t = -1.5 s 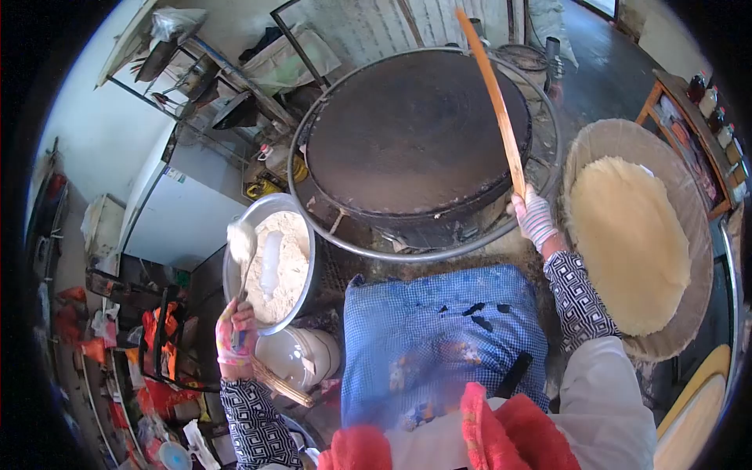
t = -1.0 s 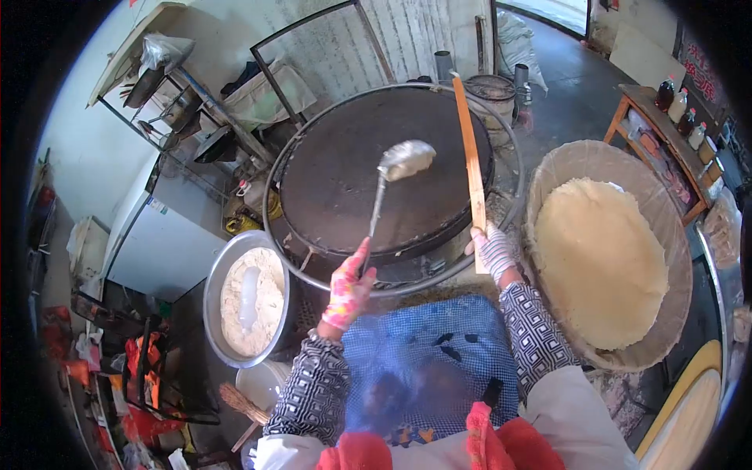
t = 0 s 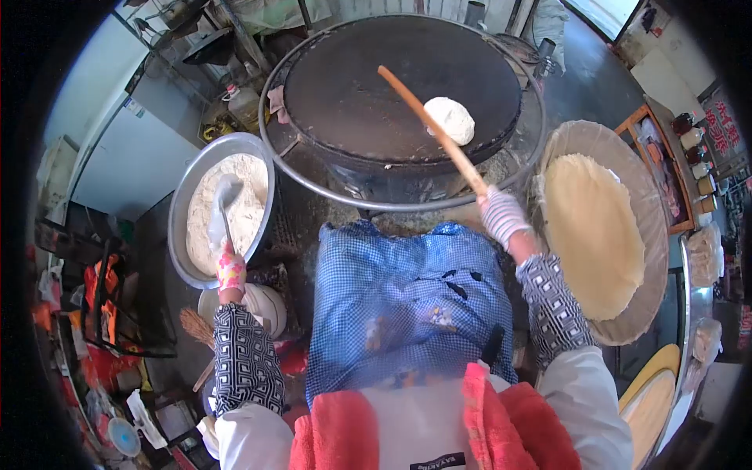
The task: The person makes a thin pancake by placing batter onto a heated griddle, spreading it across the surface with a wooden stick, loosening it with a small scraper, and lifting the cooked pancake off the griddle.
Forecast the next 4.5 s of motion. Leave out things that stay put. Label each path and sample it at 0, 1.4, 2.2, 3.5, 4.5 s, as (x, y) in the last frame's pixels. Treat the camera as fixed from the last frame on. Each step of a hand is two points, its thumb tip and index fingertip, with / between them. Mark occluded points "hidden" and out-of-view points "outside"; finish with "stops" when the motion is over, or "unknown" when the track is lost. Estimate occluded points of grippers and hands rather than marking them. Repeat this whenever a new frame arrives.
long wooden spreading stick: (437, 130) (453, 138) (442, 115) (454, 119) (436, 122)
metal ladle with blue handle: (226, 223) (243, 265) stops
round rotating griddle with metal ring: (402, 92) (401, 98) (405, 87) (385, 96) (384, 106)
lump of thick white batter: (449, 121) (466, 113) (466, 116) (467, 113) (460, 114)
left hand: (235, 250)/(228, 237) (439, 239)/(432, 219) (397, 233)/(383, 208) (444, 234)/(421, 214) (503, 442)/(539, 397)
right hand: (483, 194)/(490, 198) (494, 196)/(505, 198) (494, 185)/(503, 187) (496, 177)/(505, 181) (483, 184)/(491, 185)

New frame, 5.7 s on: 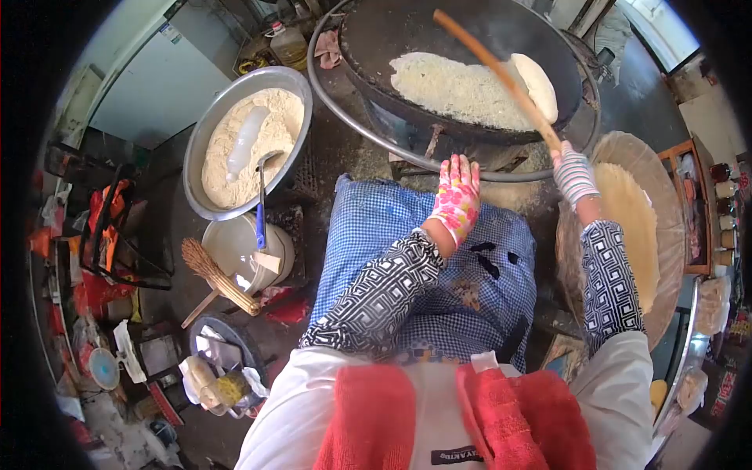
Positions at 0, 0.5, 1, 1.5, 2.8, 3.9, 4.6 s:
long wooden spreading stick: (505, 78) (538, 88) (491, 101) (533, 85) (512, 80) (535, 83) (520, 75)
round rotating griddle with metal ring: (461, 65) (453, 70) (447, 67) (451, 57) (458, 51) (469, 37) (453, 38)
left hand: (468, 190)/(471, 162) (433, 184)/(431, 155) (454, 193)/(452, 167) (425, 172)/(418, 156) (411, 168)/(402, 148) (400, 177)/(391, 146) (445, 191)/(441, 163)
right hand: (556, 150)/(564, 153) (565, 150)/(570, 155) (547, 173)/(553, 174) (561, 151)/(569, 155) (557, 155)/(565, 162) (565, 159)/(569, 166) (550, 157)/(558, 163)

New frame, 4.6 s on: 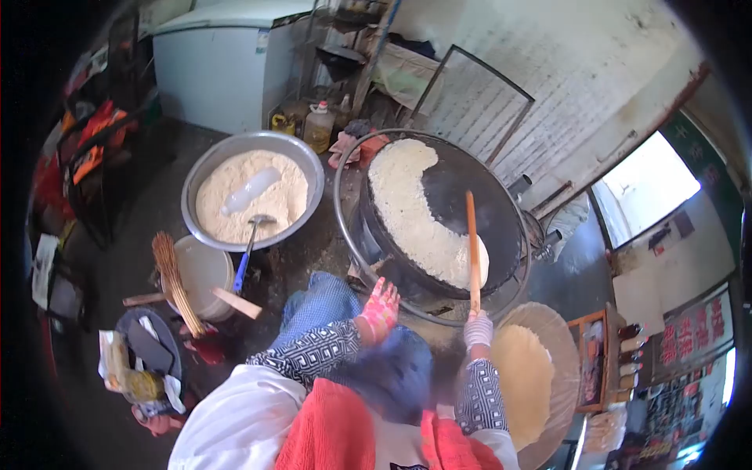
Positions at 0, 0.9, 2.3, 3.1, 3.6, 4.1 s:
long wooden spreading stick: (474, 253) (478, 254) (462, 269) (487, 266) (482, 265) (485, 259)
round rotating griddle with metal ring: (444, 214) (432, 214) (463, 232) (465, 227) (447, 222) (441, 221)
lump of thick white batter: (479, 261) (483, 262) (487, 268) stops
left hand: (391, 314)/(396, 294) (365, 278)/(365, 260) (368, 290)/(369, 273) (391, 315)/(394, 292) (378, 292)/(379, 275) (364, 277)/(362, 258)
right hand: (471, 312)/(475, 318) (480, 307)/(483, 312) (471, 321)/(471, 325) (484, 317)/(483, 323) (488, 322)/(491, 328) (486, 313)/(489, 318)

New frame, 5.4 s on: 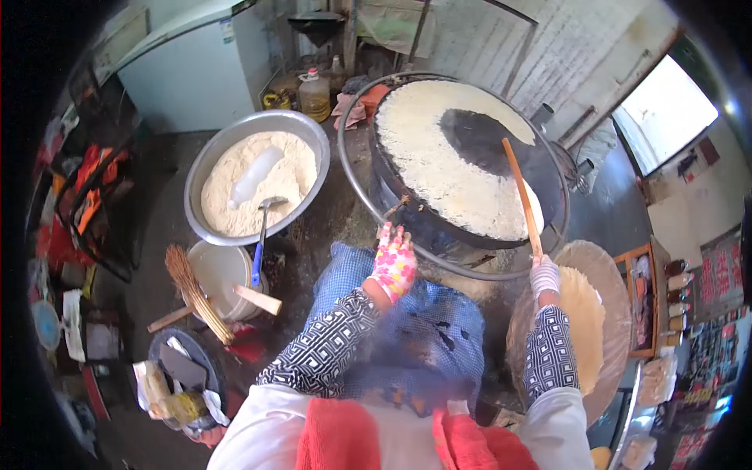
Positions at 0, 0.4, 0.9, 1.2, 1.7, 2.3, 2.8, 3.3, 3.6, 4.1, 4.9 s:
long wooden spreading stick: (524, 197) (517, 194) (514, 202) (514, 206) (506, 208) (471, 213) (522, 202) (508, 213) (509, 208) (513, 202) (495, 226)
round rotating griddle with metal ring: (468, 159) (471, 159) (477, 156) (489, 159) (490, 162) (485, 161) (495, 163) (487, 164) (480, 161) (465, 167) (475, 167)
lump of thick white batter: (532, 208) (527, 209) (523, 212) (522, 211) (515, 209) (515, 210) (528, 208) (515, 206) (516, 208) (521, 207) (511, 214)
left hand: (408, 260)/(407, 245) (392, 241)/(388, 227) (440, 278)/(442, 252) (423, 275)/(424, 249) (398, 260)/(396, 232) (421, 280)/(424, 252) (403, 267)/(405, 239) (393, 248)/(389, 227) (385, 237)/(378, 215) (438, 283)/(441, 259) (394, 250)/(392, 226)
right hand: (536, 256)/(540, 264) (533, 259)/(537, 263) (527, 264)/(531, 269) (527, 265)/(530, 270) (523, 269)/(526, 275) (504, 277)/(510, 282) (523, 261)/(523, 267) (518, 272)/(522, 276) (526, 271)/(530, 276) (525, 265)/(528, 271) (520, 305)/(525, 307)

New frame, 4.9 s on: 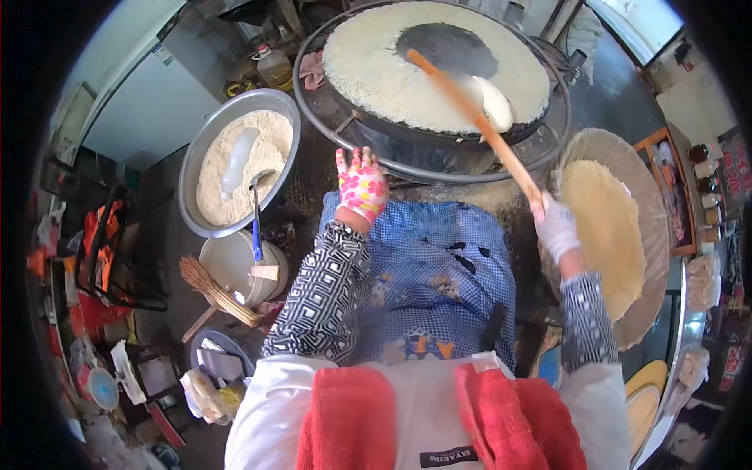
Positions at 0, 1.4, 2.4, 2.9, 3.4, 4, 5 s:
long wooden spreading stick: (479, 122) (473, 86) (457, 84) (480, 82) (463, 93) (489, 92) (495, 95)
round rotating griddle with metal ring: (436, 68) (407, 66) (406, 60) (408, 60) (428, 51) (421, 53) (446, 54)
lump of thick white batter: (493, 105) (471, 75) (454, 66) (467, 59) (461, 60) (464, 55) (474, 57)
left hand: (380, 178)/(370, 155) (360, 163)/(354, 155) (398, 183)/(390, 163) (346, 162)/(337, 144) (398, 186)/(394, 164) (343, 153)/(334, 139) (384, 176)/(371, 156)
right hand: (534, 202)/(542, 204) (522, 146)/(529, 150) (509, 149)/(520, 153) (524, 142)/(533, 146) (514, 155)/(524, 157) (530, 154)/(538, 160) (536, 158)/(542, 163)

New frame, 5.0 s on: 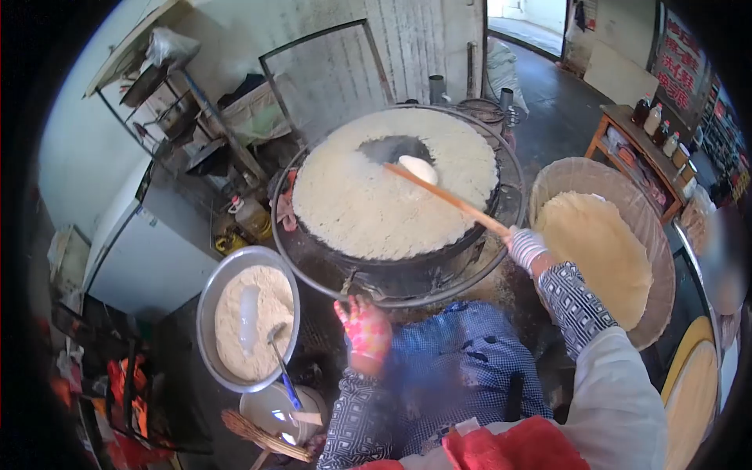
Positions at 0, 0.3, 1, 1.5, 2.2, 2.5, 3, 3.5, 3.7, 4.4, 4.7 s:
long wooden spreading stick: (450, 199) (450, 204) (467, 193) (457, 204) (454, 193) (468, 196) (448, 219) (463, 201) (469, 218) (435, 203) (441, 243)
lump of thick white batter: (419, 170) (425, 169) (430, 166) (424, 173) (429, 173) (433, 171) (428, 179) (431, 174) (420, 182) (401, 169) (403, 170)
left hand: (384, 315)/(366, 301) (347, 308)/(331, 293) (387, 317)/(370, 299) (365, 299)/(361, 291) (435, 329)/(417, 304) (391, 318)/(372, 302) (400, 313)/(393, 290) (421, 309)/(416, 298) (381, 305)/(376, 301) (310, 280)/(308, 280) (326, 290)/(323, 292)
right hand: (505, 240)/(513, 239) (511, 237)/(519, 236) (519, 231)/(526, 232) (511, 242)/(520, 242) (508, 236)/(517, 236) (519, 237)/(527, 237) (511, 248)/(519, 246) (520, 243)/(528, 242) (532, 253)/(539, 251) (469, 286)/(467, 267) (459, 303)/(454, 288)

